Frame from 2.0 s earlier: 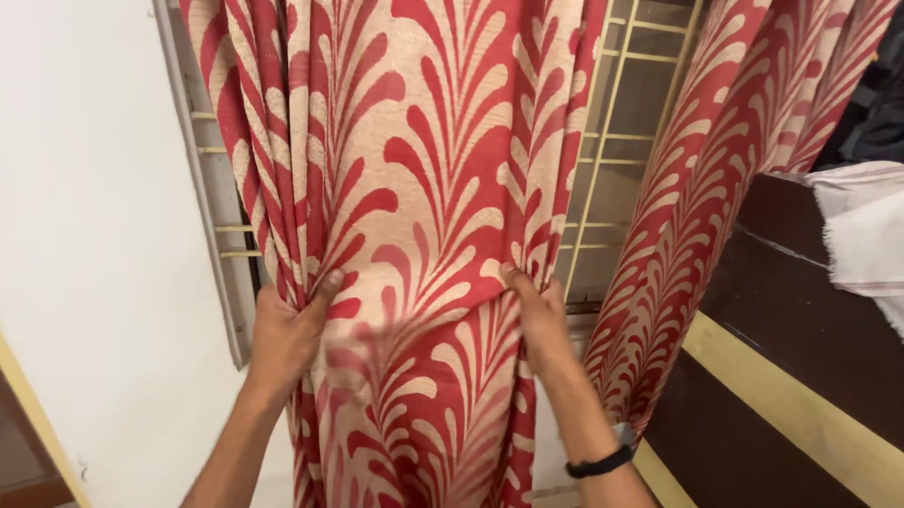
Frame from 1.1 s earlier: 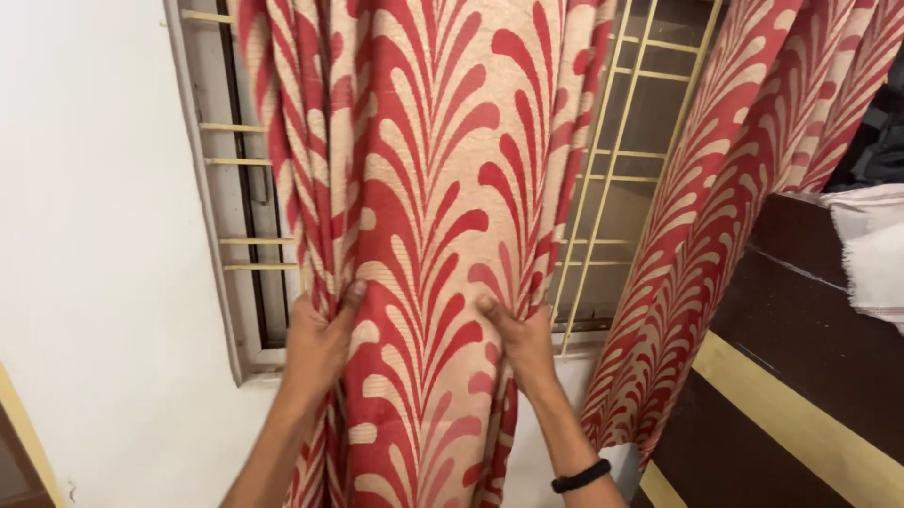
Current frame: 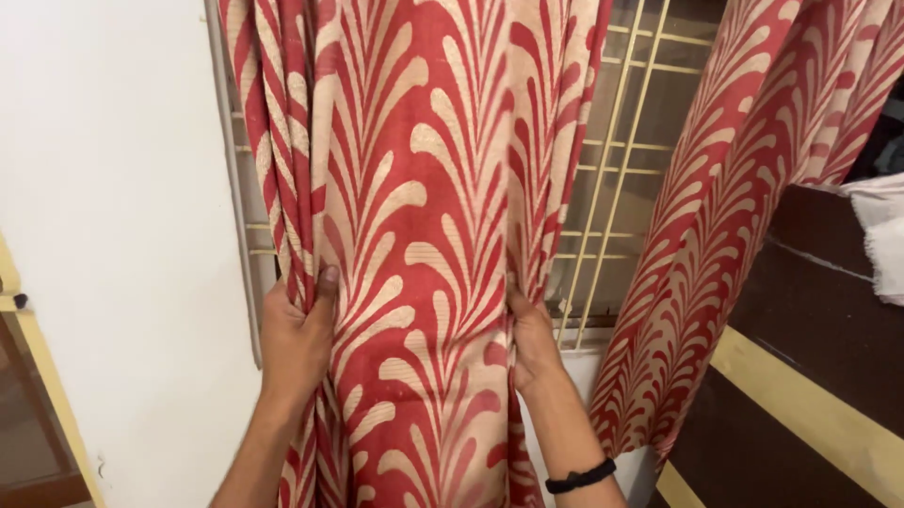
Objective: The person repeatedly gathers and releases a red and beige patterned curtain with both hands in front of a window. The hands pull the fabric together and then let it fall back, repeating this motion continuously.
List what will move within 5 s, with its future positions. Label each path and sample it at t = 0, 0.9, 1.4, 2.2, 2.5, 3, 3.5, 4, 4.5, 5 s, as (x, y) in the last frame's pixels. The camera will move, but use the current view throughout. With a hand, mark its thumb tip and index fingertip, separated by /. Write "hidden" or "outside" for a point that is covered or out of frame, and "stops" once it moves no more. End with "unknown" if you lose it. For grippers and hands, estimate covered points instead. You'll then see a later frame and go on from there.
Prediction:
red and beige patterned curtain: (415, 233) (410, 220) (395, 242) (435, 244) (441, 257) (425, 260) (419, 253) (426, 258) stops
left hand: (329, 268)/(340, 277) (294, 278)/(304, 290) (298, 272)/(313, 272) (356, 280)/(369, 284) (375, 278)/(389, 273) (353, 279)/(354, 314) (347, 282)/(365, 287) (382, 301)/(389, 309) (334, 298)/(348, 315) (354, 304)/(357, 348)
right hand: (509, 284)/(495, 272) (539, 278)/(541, 268) (530, 271)/(531, 269) (507, 284)/(519, 258) (496, 264)/(508, 257) (508, 299)/(502, 265) (473, 278)/(473, 269) (447, 296)/(460, 273) (505, 278)/(517, 269) (501, 292)/(506, 274)

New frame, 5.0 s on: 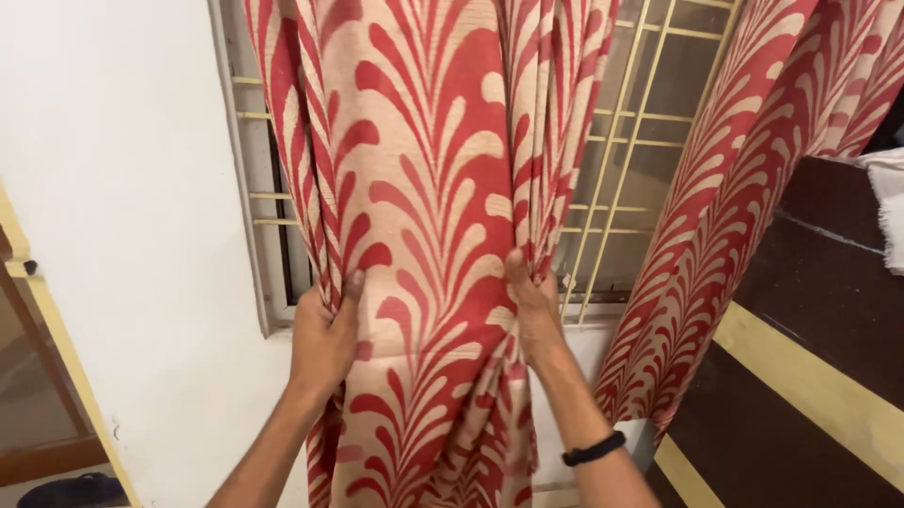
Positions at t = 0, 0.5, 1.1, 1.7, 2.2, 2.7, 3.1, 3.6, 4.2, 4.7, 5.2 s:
red and beige patterned curtain: (431, 233) (452, 236) (457, 249) (447, 202) (460, 215) (431, 227) (472, 221) (458, 206) (407, 211) (417, 219) (418, 229)
left hand: (360, 272)/(363, 315) (425, 277)/(432, 309) (443, 290)/(449, 273) (392, 292)/(386, 312) (444, 314)/(456, 306) (358, 319)/(373, 311) (412, 307)/(400, 284) (438, 224)/(433, 243) (331, 221)/(336, 223) (333, 247)/(352, 254) (333, 268)/(345, 282)
right hand: (507, 263)/(512, 247) (451, 260)/(462, 240) (458, 263)/(448, 252) (524, 262)/(515, 252) (437, 271)/(445, 246) (481, 275)/(479, 266) (525, 281)/(513, 260) (459, 269)/(469, 242) (452, 268)/(447, 267) (474, 263)/(470, 277) (488, 271)/(485, 291)

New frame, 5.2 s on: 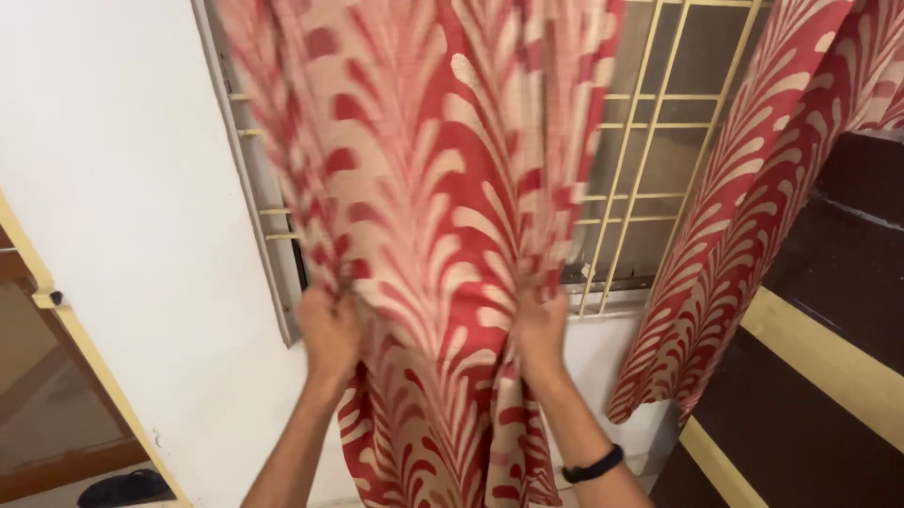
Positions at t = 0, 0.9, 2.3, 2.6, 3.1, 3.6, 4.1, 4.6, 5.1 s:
red and beige patterned curtain: (431, 233) (441, 225) (447, 198) (444, 215) (450, 218) (422, 219) (427, 224) (441, 227) (437, 225)
left hand: (348, 279)/(360, 292) (330, 292)/(349, 289) (339, 269)/(341, 309) (379, 264)/(389, 248) (396, 271)/(373, 241) (345, 263)/(336, 250) (402, 262)/(412, 261) (367, 276)/(364, 256) (469, 262)/(451, 220)
right hand: (505, 272)/(502, 291) (557, 257)/(541, 272) (591, 257)/(582, 288) (514, 265)/(512, 305) (548, 263)/(541, 301) (515, 272)/(506, 302) (485, 277)/(475, 315) (564, 269)/(564, 288) (457, 249)/(451, 253)

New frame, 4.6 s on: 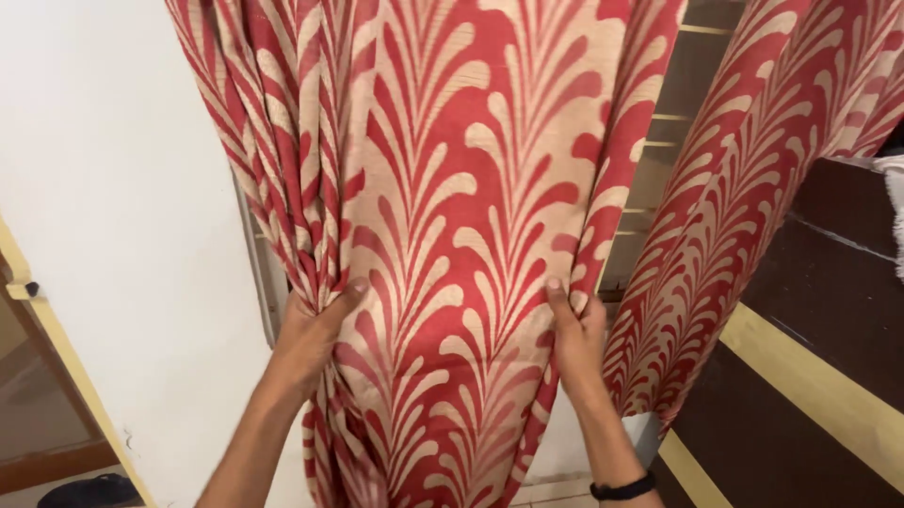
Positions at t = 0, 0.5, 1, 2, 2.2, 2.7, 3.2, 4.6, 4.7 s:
red and beige patterned curtain: (435, 237) (433, 235) (436, 233) (454, 238) (453, 227) (419, 232) (397, 238) (424, 239) (431, 239)
left hand: (360, 283)/(357, 263) (464, 273)/(446, 231) (331, 243)/(328, 221) (391, 254)/(400, 257) (462, 260)/(464, 245) (349, 279)/(354, 269) (352, 297)/(366, 265) (380, 288)/(376, 271) (375, 288)/(375, 270)
right hand: (555, 283)/(554, 302) (451, 260)/(445, 263) (583, 264)/(572, 280) (539, 282)/(543, 284) (465, 302)/(486, 260) (531, 320)/(504, 321) (497, 346)/(501, 315) (507, 292)/(495, 299) (524, 289)/(507, 297)

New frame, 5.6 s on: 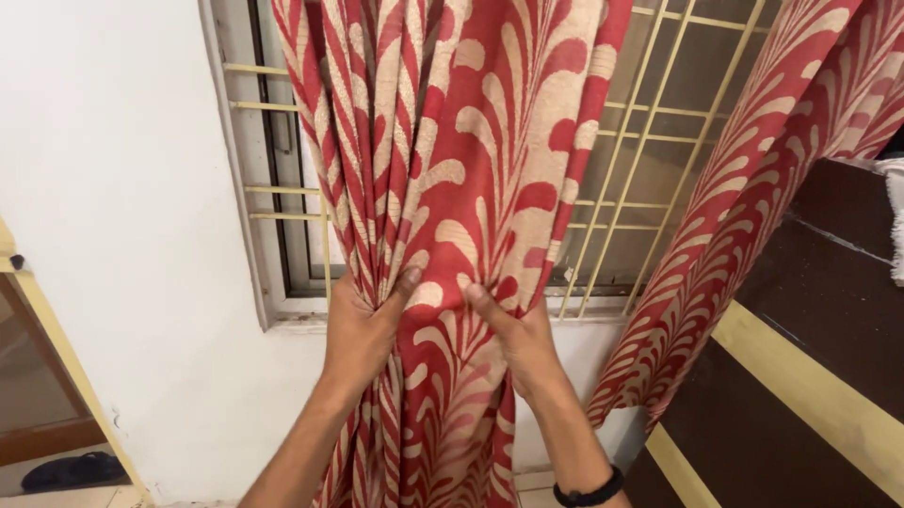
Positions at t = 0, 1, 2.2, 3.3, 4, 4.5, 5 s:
left hand: (417, 272)/(415, 258) (406, 283)/(404, 294) (385, 297)/(391, 298) (389, 306)/(396, 318) (392, 314)/(395, 337) (406, 315)/(416, 320) (367, 327)/(360, 366)
right hand: (472, 291)/(492, 263) (493, 296)/(506, 271) (489, 301)/(513, 277) (542, 312)/(536, 303) (484, 301)/(498, 275) (475, 327)/(507, 282) (550, 312)/(533, 286)

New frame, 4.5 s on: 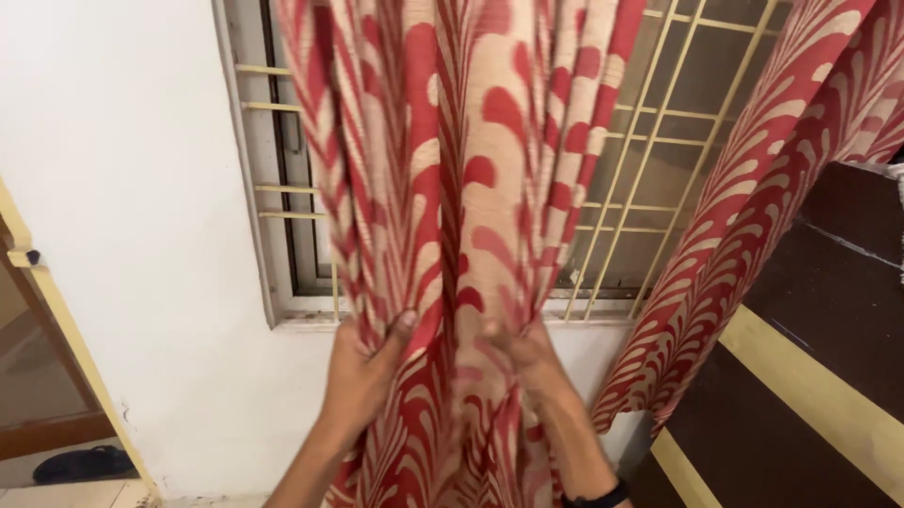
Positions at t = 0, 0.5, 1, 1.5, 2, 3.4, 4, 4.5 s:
red and beige patterned curtain: (452, 233) (453, 240) (439, 234) (470, 232) (475, 228) (458, 251) (447, 235) (474, 231)
left hand: (412, 314)/(421, 319) (374, 325)/(367, 363) (388, 321)/(390, 348) (412, 331)/(423, 352) (404, 342)/(402, 368) (396, 319)/(390, 338) (367, 308)/(382, 311) (400, 325)/(408, 338)
right hand: (480, 327)/(512, 284) (554, 313)/(537, 288) (489, 322)/(486, 285) (533, 327)/(544, 287) (560, 326)/(562, 300) (518, 313)/(522, 292) (517, 296)/(519, 315) (547, 297)/(541, 316)

